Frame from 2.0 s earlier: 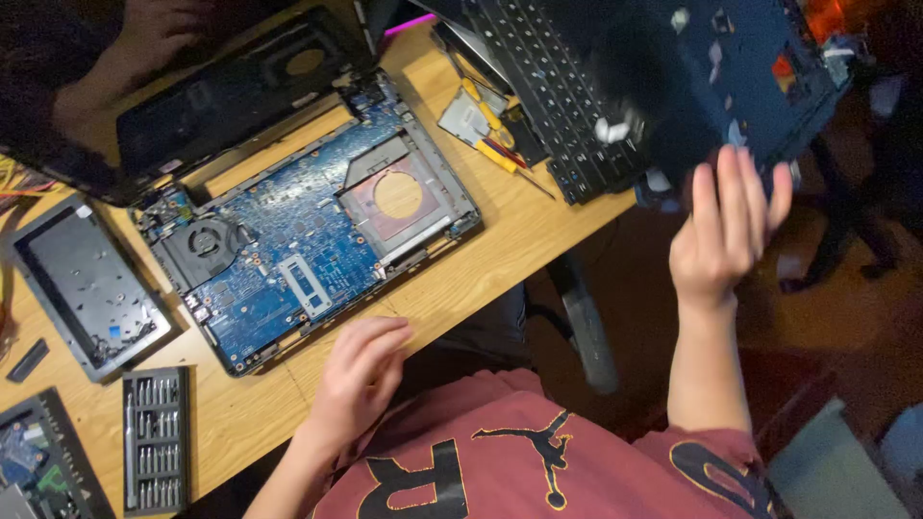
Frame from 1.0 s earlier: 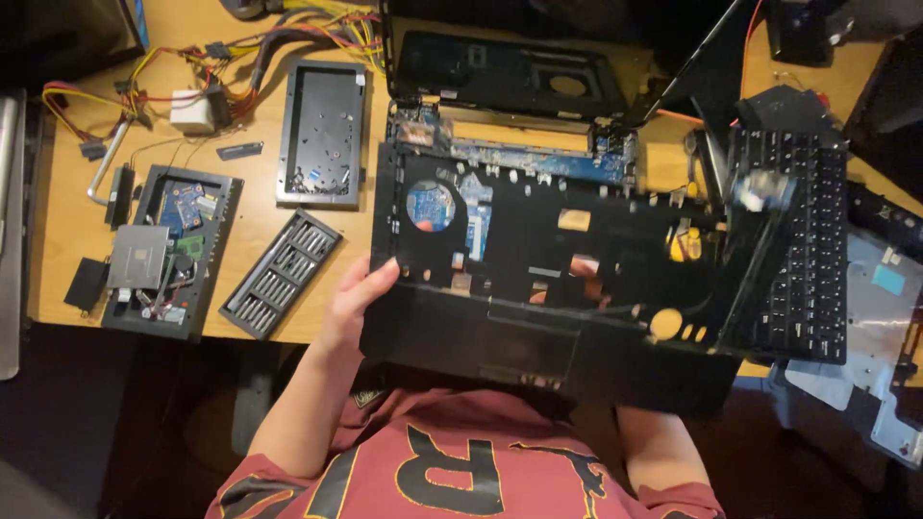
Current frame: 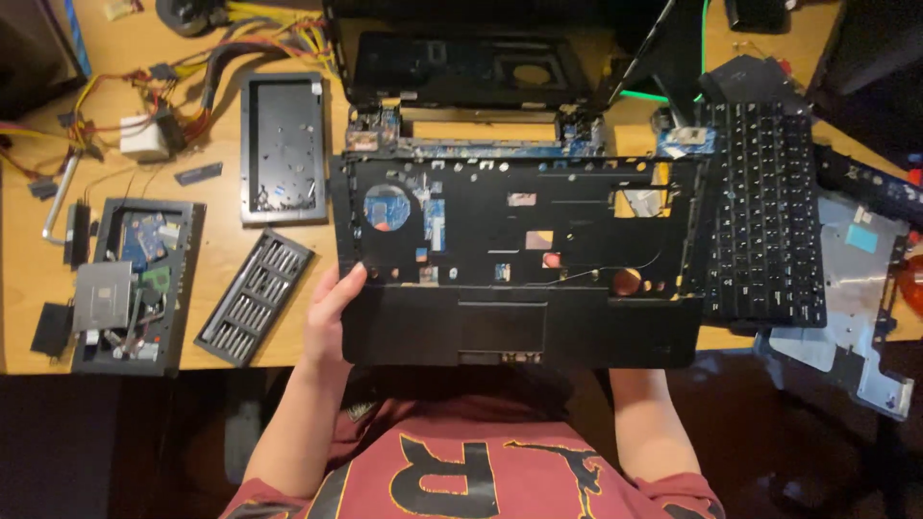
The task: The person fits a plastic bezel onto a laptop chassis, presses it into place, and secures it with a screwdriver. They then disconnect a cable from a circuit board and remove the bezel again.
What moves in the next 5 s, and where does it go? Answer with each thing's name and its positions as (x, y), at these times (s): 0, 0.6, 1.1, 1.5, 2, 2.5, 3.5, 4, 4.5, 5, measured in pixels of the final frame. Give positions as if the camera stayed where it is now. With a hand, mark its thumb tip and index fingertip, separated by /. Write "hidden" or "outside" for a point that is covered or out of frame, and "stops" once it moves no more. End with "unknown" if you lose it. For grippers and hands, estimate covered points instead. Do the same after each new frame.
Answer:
black laptop palmrest bezel: (519, 259) (501, 254) (486, 207) (492, 180) (491, 205) (482, 211) (480, 209) (475, 209) (483, 212) (484, 213)
left hand: (359, 268)/(382, 239) (338, 257)/(357, 235) (361, 215)/(357, 188) (366, 187)/(328, 139) (376, 211)/(349, 167) (377, 237)/(359, 199) (369, 234)/(357, 209) (368, 241)/(341, 200) (432, 305)/(440, 284) (508, 313)/(518, 291)
right hand: (680, 279)/(621, 259) (660, 283)/(628, 252) (603, 215)/(592, 191) (645, 177)/(645, 155) (606, 192)/(630, 157) (597, 215)/(606, 186) (605, 211)/(609, 184) (584, 221)/(583, 202) (554, 306)/(552, 283) (619, 255)/(618, 251)

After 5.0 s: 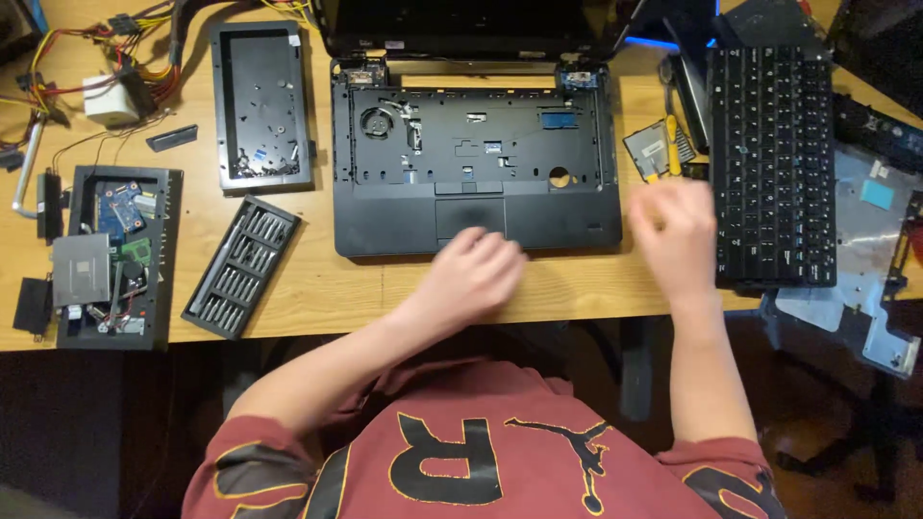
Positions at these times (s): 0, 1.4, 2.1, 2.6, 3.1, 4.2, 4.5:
small yellow-handled screwdriver: hidden (626, 233) (647, 147) (645, 66) (567, 65) (433, 59) (415, 48)
left hand: (502, 279)/(513, 256) (562, 257)/(565, 192) (562, 260)/(566, 192) (562, 261)/(566, 193) (566, 259)/(564, 189) (540, 274)/(533, 222) (536, 278)/(537, 222)
right hand: (619, 214)/(619, 209) (599, 236)/(608, 229) (647, 131)/(649, 133) (632, 56)/(638, 63) (549, 67)/(554, 69) (419, 90)/(425, 90) (404, 74)/(410, 70)

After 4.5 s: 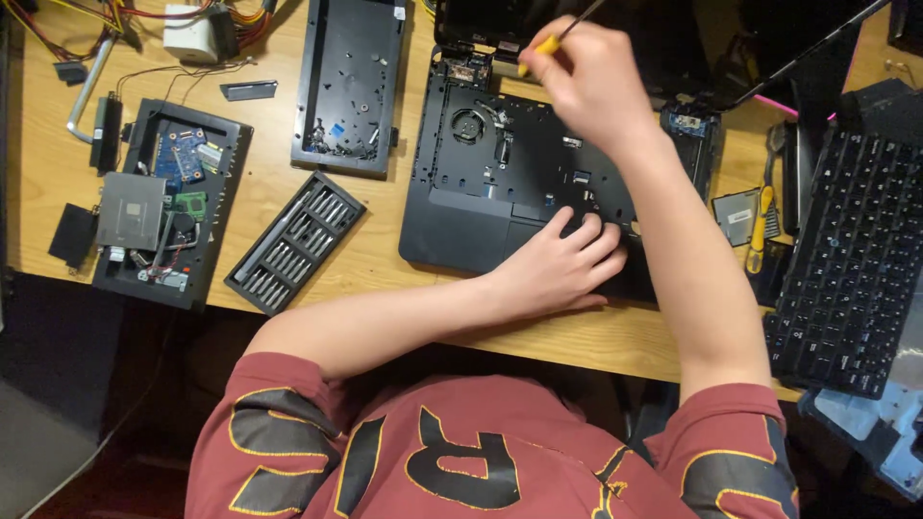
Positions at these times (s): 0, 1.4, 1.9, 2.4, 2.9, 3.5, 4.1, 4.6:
small yellow-handled screwdriver: (555, 40) (437, 139) (448, 265) (679, 307) (710, 296) (741, 273) (735, 259) (735, 259)
left hand: (600, 304)/(620, 250) (598, 287)/(610, 269) (593, 378)/(622, 369) (557, 296)/(583, 255) (550, 274)/(587, 241) (551, 280)/(585, 239) (565, 210)/(575, 182) (561, 200)/(574, 173)
right hand: (529, 64)/(534, 60) (421, 165)/(417, 154) (436, 278)/(432, 267) (649, 275)/(651, 286) (692, 271)/(684, 285) (728, 261)/(745, 246) (653, 251)/(648, 223) (606, 174)/(595, 146)

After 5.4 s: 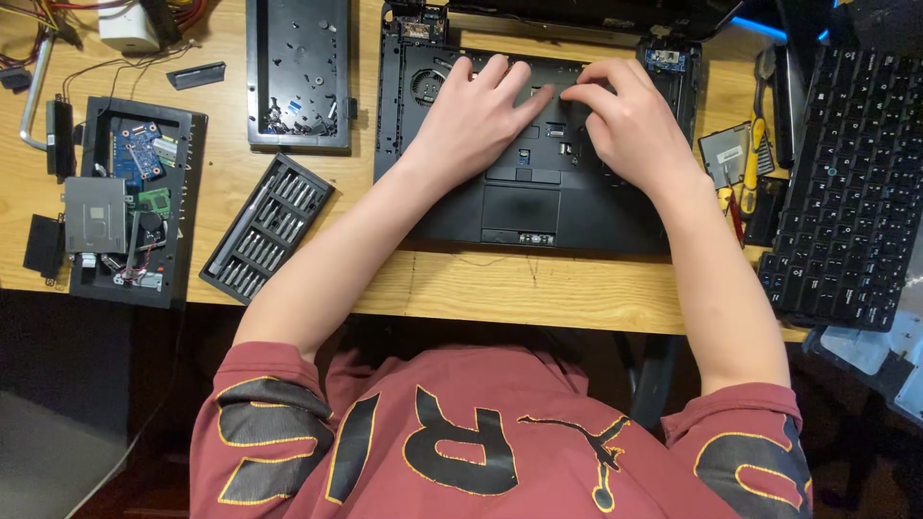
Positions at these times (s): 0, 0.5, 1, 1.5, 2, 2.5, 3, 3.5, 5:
right hand: (594, 112)/(571, 95) (594, 118)/(554, 91) (610, 109)/(575, 85) (608, 107)/(583, 83) (604, 105)/(583, 86) (603, 105)/(582, 88) (603, 106)/(581, 91) (603, 106)/(581, 90) (687, 87)/(666, 77)

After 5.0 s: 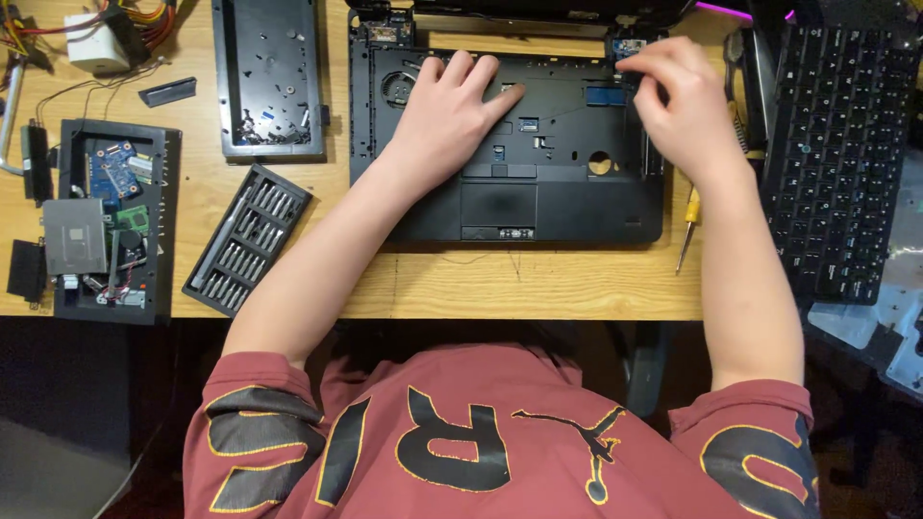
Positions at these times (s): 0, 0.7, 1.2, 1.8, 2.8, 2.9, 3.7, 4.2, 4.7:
left hand: (489, 110)/(516, 84) (496, 104)/(516, 76) (594, 83)/(623, 62) (588, 93)/(619, 79) (573, 107)/(622, 86) (572, 104)/(635, 72) (570, 101)/(649, 40) (531, 187)/(569, 157) (436, 246)/(437, 191)
right hand: (653, 78)/(632, 70) (648, 84)/(643, 79) (640, 109)/(630, 89) (675, 102)/(653, 98) (657, 109)/(643, 106) (655, 111)/(641, 106) (643, 115)/(627, 99) (653, 111)/(627, 99) (692, 147)/(680, 129)

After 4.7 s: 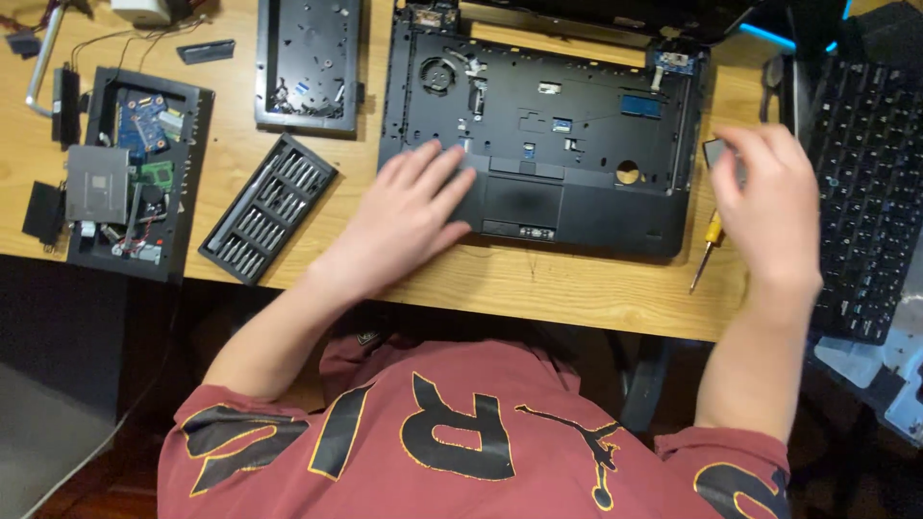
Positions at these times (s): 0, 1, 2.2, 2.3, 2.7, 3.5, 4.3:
small yellow-handled screwdriver: (710, 245) (747, 213) (722, 202) (723, 204) (740, 200) (755, 213) (731, 252)
left hand: (460, 232)/(469, 176) (520, 249)/(542, 192) (541, 158)/(578, 136) (541, 159)/(568, 135) (520, 207)/(548, 162) (434, 230)/(432, 167) (561, 281)/(596, 245)
right hand: (729, 161)/(719, 142) (740, 214)/(761, 188) (701, 218)/(712, 199) (699, 218)/(711, 199) (705, 219)/(721, 194) (724, 231)/(748, 214) (706, 236)/(703, 230)

